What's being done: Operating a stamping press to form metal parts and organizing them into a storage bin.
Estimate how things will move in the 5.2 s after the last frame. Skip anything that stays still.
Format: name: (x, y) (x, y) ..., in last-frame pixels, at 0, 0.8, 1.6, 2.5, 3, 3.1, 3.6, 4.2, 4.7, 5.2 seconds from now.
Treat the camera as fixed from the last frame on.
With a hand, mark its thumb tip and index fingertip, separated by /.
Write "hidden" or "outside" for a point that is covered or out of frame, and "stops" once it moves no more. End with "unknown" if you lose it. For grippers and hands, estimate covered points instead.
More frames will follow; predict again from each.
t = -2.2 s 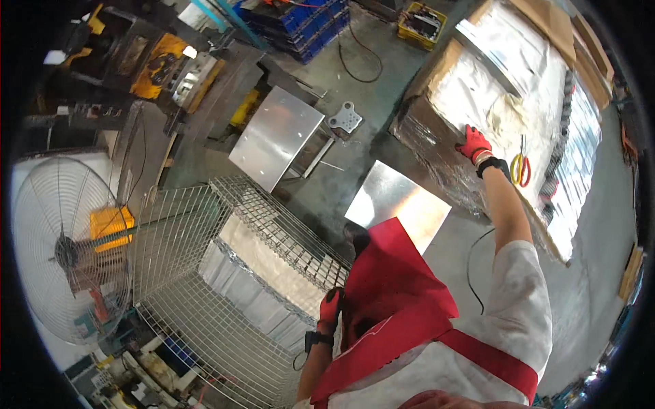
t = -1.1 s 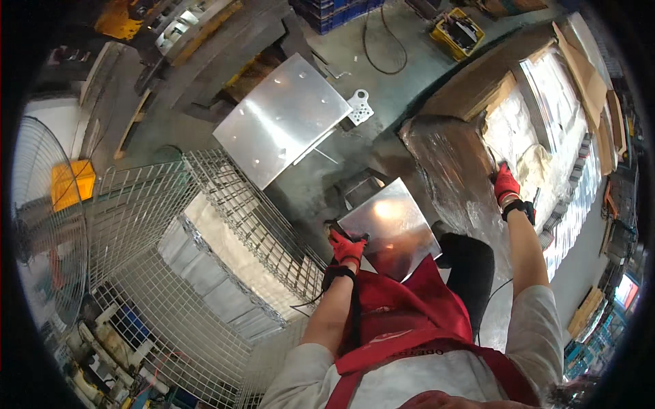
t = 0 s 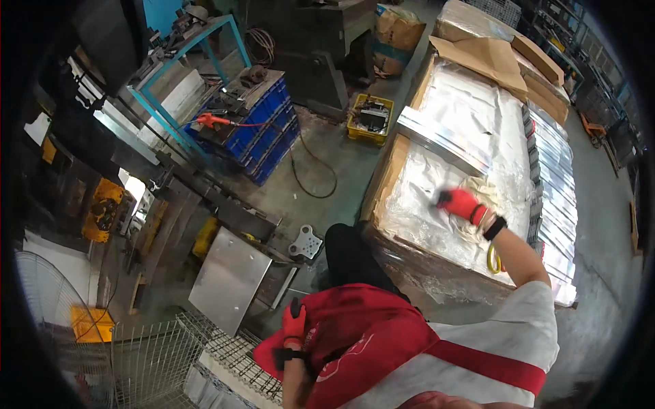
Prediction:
bundle of shiny metal strips: (444, 141) (432, 125) (304, 264) (266, 281) (263, 278) (261, 280) (228, 307) (228, 318) (239, 303) (240, 307)
scissors with red and yellow handles: (495, 254) (495, 254) (495, 254) (506, 246) (497, 258) (476, 264) (358, 344) (355, 337) (349, 339) (346, 340)
left hand: (303, 306)/(294, 302) (308, 279)/(294, 263) (277, 281)/(299, 263) (246, 296)/(246, 277) (243, 299)/(249, 277) (245, 302)/(247, 281) (222, 325)/(219, 306) (225, 334)/(223, 314) (243, 325)/(235, 308) (247, 329)/(242, 314)
right hand: (438, 209)/(441, 188) (438, 142)/(445, 114) (386, 290)/(373, 250) (519, 237)/(511, 237) (509, 251)/(487, 239) (495, 248)/(466, 245) (396, 339)/(376, 328) (378, 342)/(363, 327) (376, 348)/(359, 328) (367, 344)/(352, 331)

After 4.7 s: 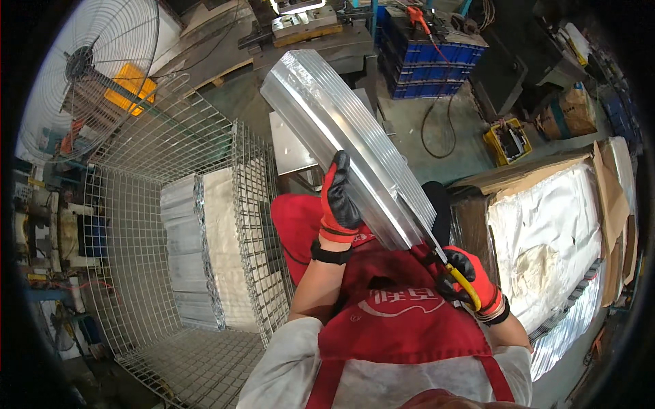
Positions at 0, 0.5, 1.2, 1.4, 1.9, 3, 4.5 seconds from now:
bundle of shiny metal strips: (350, 147) (351, 150) (376, 154) (374, 156) (386, 158) (401, 168) (494, 218)
scissors with red and yellow handles: (442, 258) (441, 257) (451, 228) (455, 234) (458, 224) (457, 230) (541, 253)
clear plastic wrap: (305, 84) (312, 83) (374, 100) (375, 105) (393, 109) (407, 116) (522, 190)
left hand: (335, 168)/(341, 148) (338, 173)/(346, 158) (371, 203)/(355, 168) (371, 203)/(351, 169) (384, 209)/(383, 184) (400, 213)/(380, 173) (477, 242)/(483, 208)
right hand: (447, 286)/(435, 261) (447, 276)/(431, 257) (469, 261)/(433, 230) (473, 264)/(437, 235) (460, 231)/(433, 211) (452, 249)/(442, 225) (540, 262)/(529, 247)

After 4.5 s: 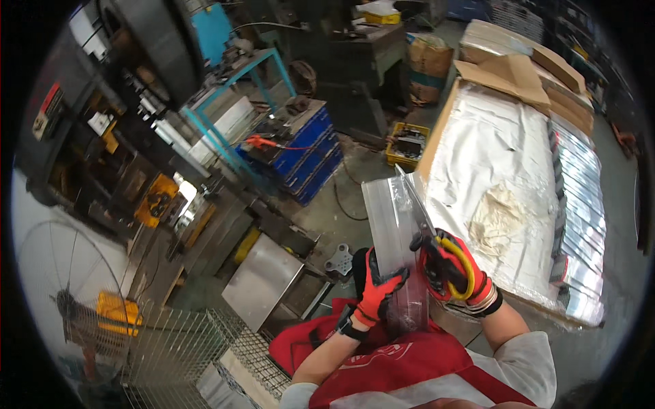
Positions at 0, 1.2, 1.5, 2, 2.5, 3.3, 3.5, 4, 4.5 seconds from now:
bundle of shiny metal strips: (399, 245) (397, 248) (405, 249) (371, 234) (332, 241) (328, 243) (288, 240) (324, 248) (379, 231)
scissors with red and yellow handles: (434, 243) (476, 223) stops
clear plastic wrap: (401, 202) (394, 197) (411, 193) (426, 207) (406, 240) (391, 316) (434, 292) hidden hidden
left hand: (401, 275)/(385, 248) (380, 265)/(390, 260) (389, 267)/(398, 269) (350, 262)/(367, 248) (319, 260)/(330, 245) (304, 262)/(313, 241) (297, 274)/(303, 263) (308, 280)/(316, 261) (360, 250)/(372, 240)
right hand: (436, 253)/(423, 249) (445, 201)/(454, 173) (424, 188)/(421, 190) (442, 186)/(435, 183) (426, 233)/(419, 224) (400, 310)/(387, 297) (468, 277)/(452, 264) (542, 219)/(550, 210) (470, 226)/(471, 212)

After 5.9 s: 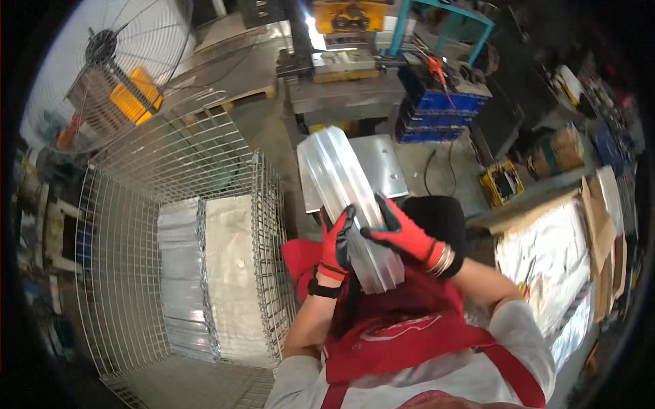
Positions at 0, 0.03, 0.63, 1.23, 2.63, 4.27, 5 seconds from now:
bundle of shiny metal strips: (351, 204) (349, 202) (374, 166) (369, 168) (366, 161) (355, 176) (355, 176)
left hand: (344, 219)/(342, 205) (346, 215)/(339, 202) (378, 171)/(351, 164) (371, 235)/(361, 218) (385, 236)/(369, 239) (383, 203)/(366, 185) (383, 208)/(378, 196)
right hand: (376, 233)/(381, 198) (368, 233)/(378, 197) (379, 186)/(390, 167) (367, 178)/(384, 159) (372, 165)/(385, 147) (395, 185)/(388, 171) (393, 157)/(381, 154)

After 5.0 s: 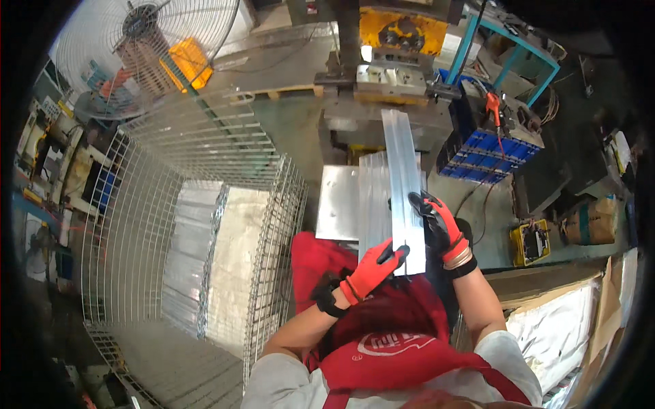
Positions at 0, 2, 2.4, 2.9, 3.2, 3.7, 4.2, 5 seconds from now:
bundle of shiny metal strips: (381, 204) (391, 205) (399, 206) (399, 208) (400, 208) (400, 207) (403, 204) (416, 197)
single flat metal strip: hidden hidden hidden hidden hidden hidden (383, 210) (407, 156)
left hand: (397, 258)/(397, 242) (389, 246)/(367, 214) (394, 254)/(373, 221) (390, 272)/(376, 248) (393, 270)/(376, 248) (367, 260)/(363, 249) (365, 260)/(360, 247) (386, 226)/(395, 229)
right hand: (425, 207)/(413, 198) (404, 227)/(406, 214) (408, 228)/(410, 217) (406, 231)/(410, 217) (406, 232)/(408, 219) (421, 230)/(421, 215) (391, 246)/(395, 223) (415, 177)/(405, 162)

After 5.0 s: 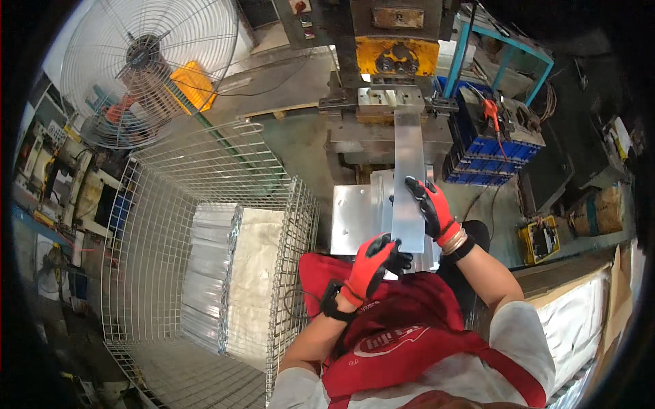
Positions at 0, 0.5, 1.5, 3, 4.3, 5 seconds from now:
single flat metal strip: (408, 176) (397, 158) (396, 151) stops
left hand: (393, 243)/(401, 245) (395, 189)/(406, 199) (392, 174)/(401, 184) (396, 193)/(398, 206) (407, 225)/(399, 196) (400, 181)/(405, 187)
right hand: (417, 196)/(408, 181) (404, 160)/(394, 159) (402, 169)/(399, 173) (407, 183)/(410, 165) (404, 160)/(395, 156) (404, 161)/(397, 159)

